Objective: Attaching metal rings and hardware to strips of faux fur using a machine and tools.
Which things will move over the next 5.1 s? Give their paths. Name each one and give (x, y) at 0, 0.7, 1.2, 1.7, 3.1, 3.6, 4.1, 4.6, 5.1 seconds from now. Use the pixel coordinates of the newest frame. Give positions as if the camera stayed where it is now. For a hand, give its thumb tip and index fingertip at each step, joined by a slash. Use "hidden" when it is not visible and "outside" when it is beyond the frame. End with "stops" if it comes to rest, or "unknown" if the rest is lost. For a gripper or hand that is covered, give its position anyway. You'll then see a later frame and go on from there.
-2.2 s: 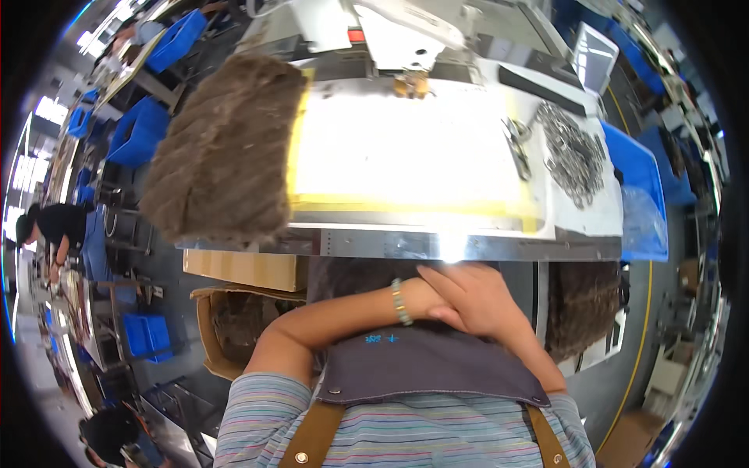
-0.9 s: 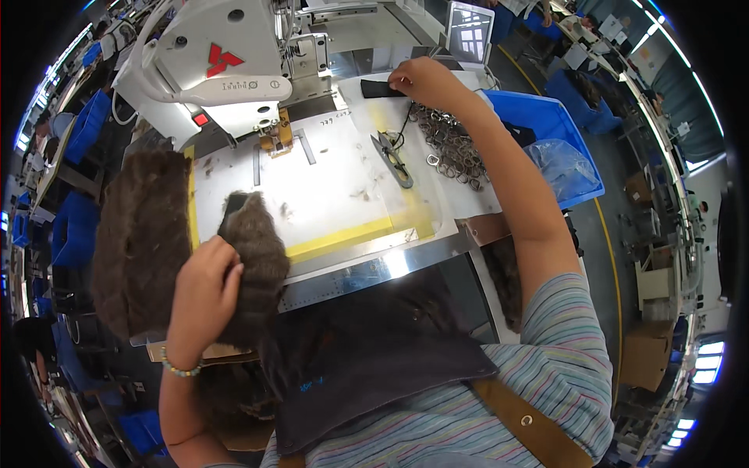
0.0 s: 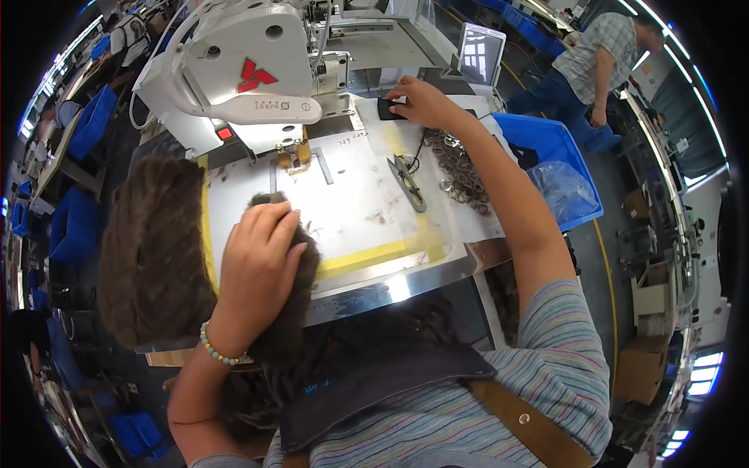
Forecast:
brown faux fur strip: (289, 292) (264, 307) stops
black leather strap: (391, 109) (390, 108) (395, 108) (393, 107) (368, 109) (341, 157) (345, 147) (315, 149) (304, 157)
left hand: (288, 244)/(288, 206) (295, 206)/(292, 201) (301, 209)/(296, 201) (300, 209)/(295, 200) (303, 213)/(295, 202) (305, 212)/(298, 200) (298, 208)/(291, 187) (302, 203)/(285, 167) (305, 201)/(289, 166)
right hand: (392, 111)/(390, 101) (384, 111)/(382, 100) (389, 102)/(391, 97) (392, 99)/(390, 94) (399, 105)/(392, 109) (365, 191)/(359, 192) (360, 174)/(351, 144) (331, 146)/(317, 128) (322, 156)/(314, 139)

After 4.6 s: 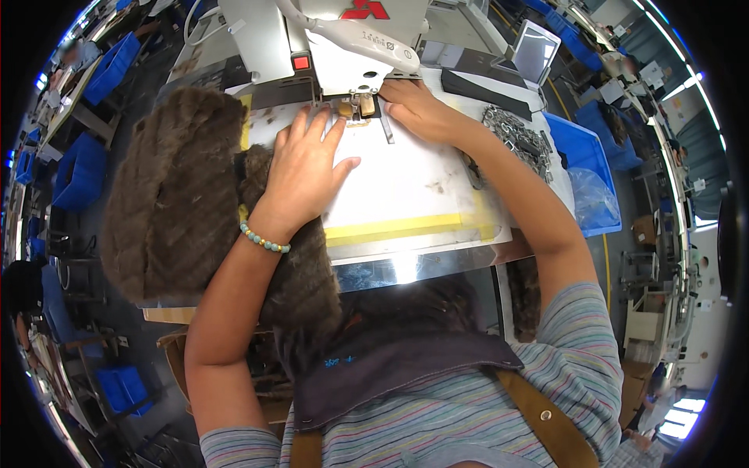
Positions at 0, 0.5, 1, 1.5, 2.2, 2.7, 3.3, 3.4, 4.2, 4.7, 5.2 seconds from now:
brown faux fur strip: (302, 263) (302, 263) (302, 263) (302, 263) (302, 263) (302, 263) (302, 263) (302, 263) (285, 239) (296, 232) (343, 234)
black leather strap: (370, 108) (358, 113) stops
left hand: (353, 160)/(340, 119) (358, 158)/(343, 118) (361, 158)/(345, 119) (371, 156)/(352, 111) (374, 166)/(349, 116) (370, 166)/(347, 117) (371, 165)/(344, 117) (372, 165)/(344, 117) (267, 197)/(247, 159) (262, 219)/(276, 164) (327, 232)/(325, 201)
right hand: (388, 108)/(373, 88) (378, 116)/(369, 98) (375, 116)/(369, 99) (385, 129)/(365, 108) (386, 129)/(368, 106) (381, 124)/(364, 109) unknown

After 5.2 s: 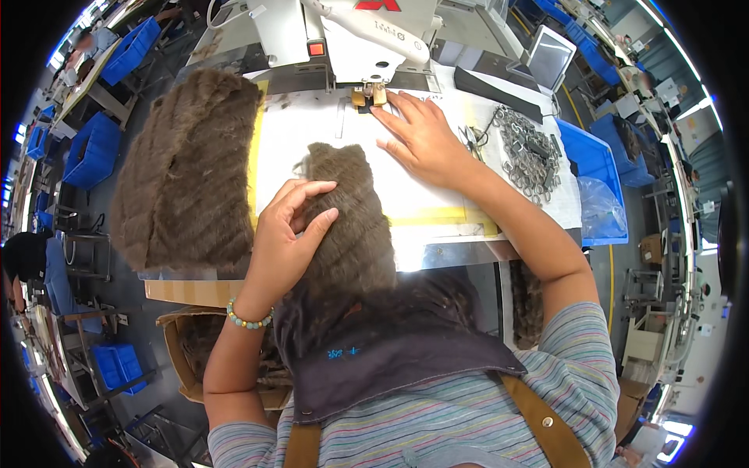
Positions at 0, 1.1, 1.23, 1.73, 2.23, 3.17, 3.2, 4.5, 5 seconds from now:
brown faux fur strip: (349, 220) (355, 221) (356, 222) (377, 212) (378, 202) (377, 204) (377, 204) (373, 201) (383, 207)
left hand: (333, 216)/(333, 186) (326, 185)/(333, 163) (330, 187)/(337, 173) (342, 156)/(348, 148) (345, 132)/(348, 123) (340, 125)/(349, 116) (340, 125)/(349, 115) (335, 131)/(341, 121) (359, 130)/(357, 122)
right hand: (382, 143)/(377, 110) (398, 161)/(395, 151) (379, 171)/(376, 159) (393, 133)/(392, 127) (394, 115)/(392, 108) (395, 117)/(393, 109) (396, 118)/(392, 110) (477, 62)/(471, 48) (531, 141)/(526, 133)

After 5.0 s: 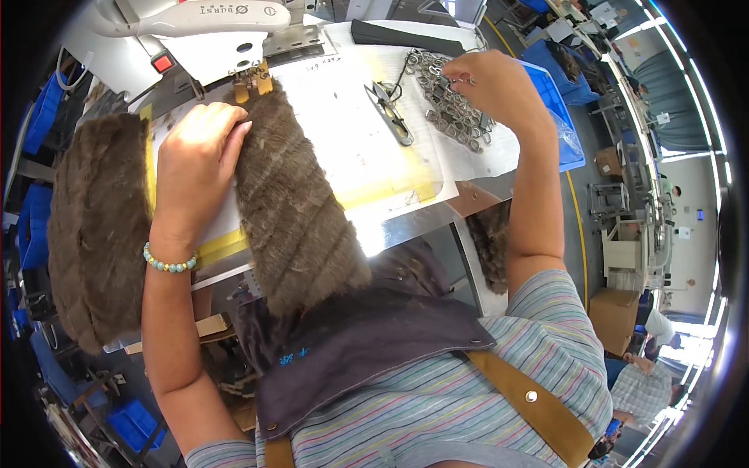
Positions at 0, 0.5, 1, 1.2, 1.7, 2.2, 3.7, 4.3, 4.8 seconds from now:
metal ring with black tab: (459, 80) (429, 52) (254, 100) (258, 109) (257, 108) (255, 103) stops
left hand: (245, 126)/(240, 118) (251, 127)/(248, 112) (255, 115)/(259, 115) (256, 125)/(257, 125) (256, 126)/(253, 114) (264, 141)/(257, 121) (266, 141)/(260, 119) (267, 144)/(262, 112) (267, 144)/(261, 111)
right hand: (456, 81)/(447, 73) (438, 60)/(430, 48) (261, 99)/(258, 102) (265, 109)/(264, 111) (269, 108)/(266, 99) (273, 111)/(265, 105) (266, 101)/(264, 94) stops

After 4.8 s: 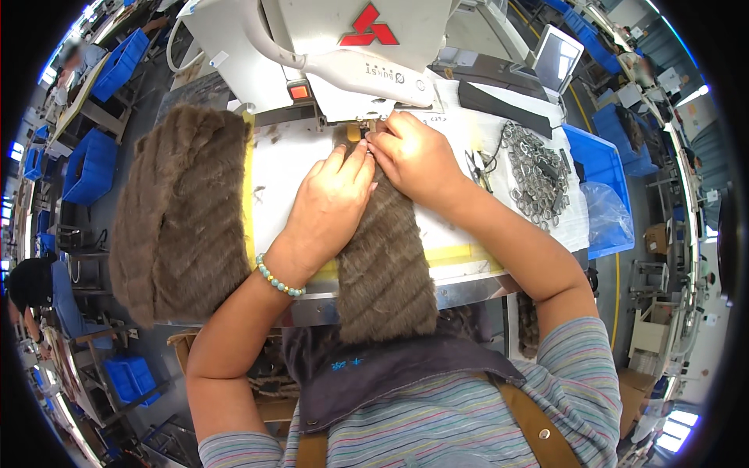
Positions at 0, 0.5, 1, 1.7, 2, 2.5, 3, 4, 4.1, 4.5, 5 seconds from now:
brown faux fur strip: (386, 248) (386, 248) (386, 248) (386, 248) (386, 248) (377, 276) (400, 271) (602, 324) (582, 319) (550, 295) (545, 301)
black leather strap: hidden hidden hidden hidden hidden hidden (383, 161) (657, 328) (649, 317) (598, 268) (591, 262)
metal ring with black tab: (369, 144) (366, 147) hidden hidden hidden hidden (388, 207) (638, 330) (632, 317) (588, 268) hidden
left hand: (368, 186)/(369, 154) (364, 190)/(367, 158) (349, 177)/(360, 146) (342, 178)/(350, 149) (371, 186)/(368, 161) (321, 149)/(314, 132) (374, 182)/(383, 141) (343, 164)/(353, 143) (341, 162)/(352, 142) (333, 161)/(341, 146) (336, 171)/(343, 157)
right hand: (375, 150)/(371, 139) (375, 154)/(367, 139) (350, 152)/(355, 148) (343, 150)/(349, 146) (323, 139)/(327, 132) (339, 175)/(362, 170) (420, 161)/(404, 175) (650, 328)/(650, 320) (644, 314)/(643, 307) (595, 263)/(590, 268) (594, 268)/(594, 270)

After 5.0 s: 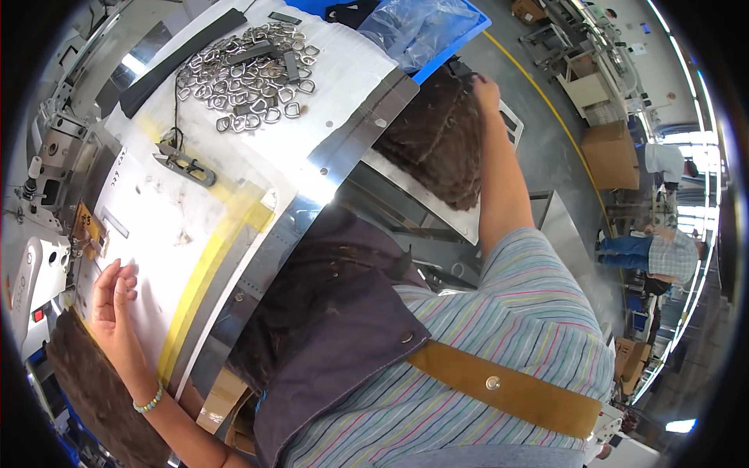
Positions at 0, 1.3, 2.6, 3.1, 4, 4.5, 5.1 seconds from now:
black leather strap: (180, 58) (180, 58) (161, 76) (162, 76) (130, 127) (127, 146) (143, 213)
right hand: (471, 73)/(473, 74) (261, 44)/(250, 40) (158, 71)/(154, 64) (158, 69)/(153, 67) (134, 128)/(130, 128) (134, 173)/(133, 165) (143, 192)/(121, 193)

